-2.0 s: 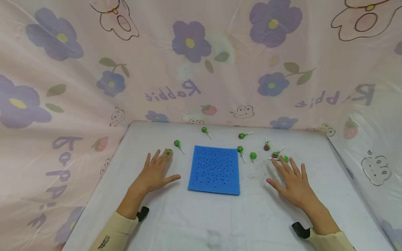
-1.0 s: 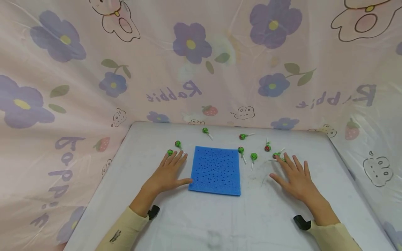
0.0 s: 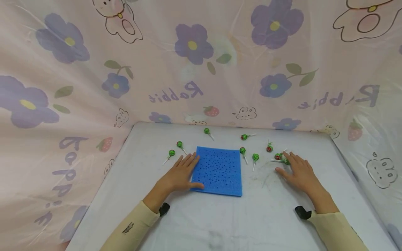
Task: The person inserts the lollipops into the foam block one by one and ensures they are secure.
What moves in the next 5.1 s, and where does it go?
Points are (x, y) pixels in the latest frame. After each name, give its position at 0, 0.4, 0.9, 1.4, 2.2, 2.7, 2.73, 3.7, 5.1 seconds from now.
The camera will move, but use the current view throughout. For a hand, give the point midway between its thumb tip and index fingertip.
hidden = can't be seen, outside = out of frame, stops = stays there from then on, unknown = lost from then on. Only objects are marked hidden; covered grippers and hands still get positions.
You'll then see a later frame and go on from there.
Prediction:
green-wrapped lollipop: (285, 161) (285, 161) (286, 164) (285, 164) (272, 155) (259, 151) (258, 150) (235, 145) (213, 145)
right hand: (283, 162) (286, 164) (289, 165) (287, 166) (273, 157) (261, 152) (260, 152) (237, 147) (214, 147)

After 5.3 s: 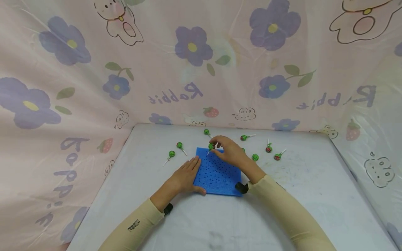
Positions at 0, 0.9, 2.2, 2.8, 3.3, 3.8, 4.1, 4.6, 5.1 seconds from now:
right hand: (212, 148) (209, 150) (207, 151) (210, 151) (219, 149) (228, 149) (233, 149) (240, 149) (242, 150)

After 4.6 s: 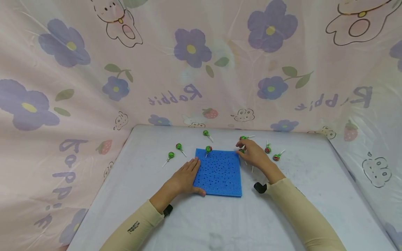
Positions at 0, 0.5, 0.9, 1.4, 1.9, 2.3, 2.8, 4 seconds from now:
green-wrapped lollipop: (242, 151) (242, 151) (242, 151) (242, 151) (242, 148) (239, 146) (232, 144) (220, 148)
right hand: (239, 150) (241, 151) (242, 151) (243, 153) (242, 151) (239, 147) (233, 146) (221, 149)

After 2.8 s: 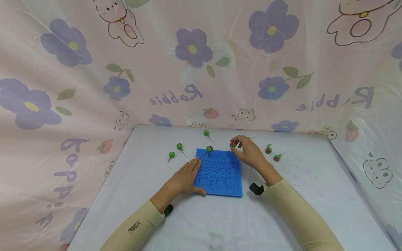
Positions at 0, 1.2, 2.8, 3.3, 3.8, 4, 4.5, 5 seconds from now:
green-wrapped lollipop: (233, 144) (221, 148) stops
right hand: (234, 146) (221, 149) (219, 152) (219, 152) (221, 152) (223, 152) (229, 153) (238, 153)

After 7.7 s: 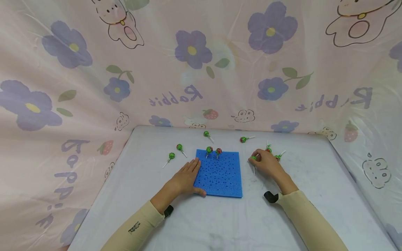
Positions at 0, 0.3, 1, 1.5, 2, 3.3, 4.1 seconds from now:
green-wrapped lollipop: (254, 158) (252, 158) (246, 153) (243, 149) (236, 149) (230, 151) (229, 152)
right hand: (253, 160) (252, 159) (247, 155) (244, 150) (238, 149) (231, 152) (230, 153)

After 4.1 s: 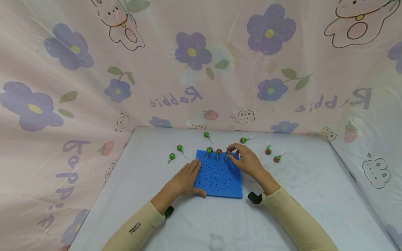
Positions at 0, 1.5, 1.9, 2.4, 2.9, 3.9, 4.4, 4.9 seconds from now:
right hand: (230, 154) (231, 154) (235, 154) (246, 154) (257, 155) (276, 155) (277, 158) (277, 160)

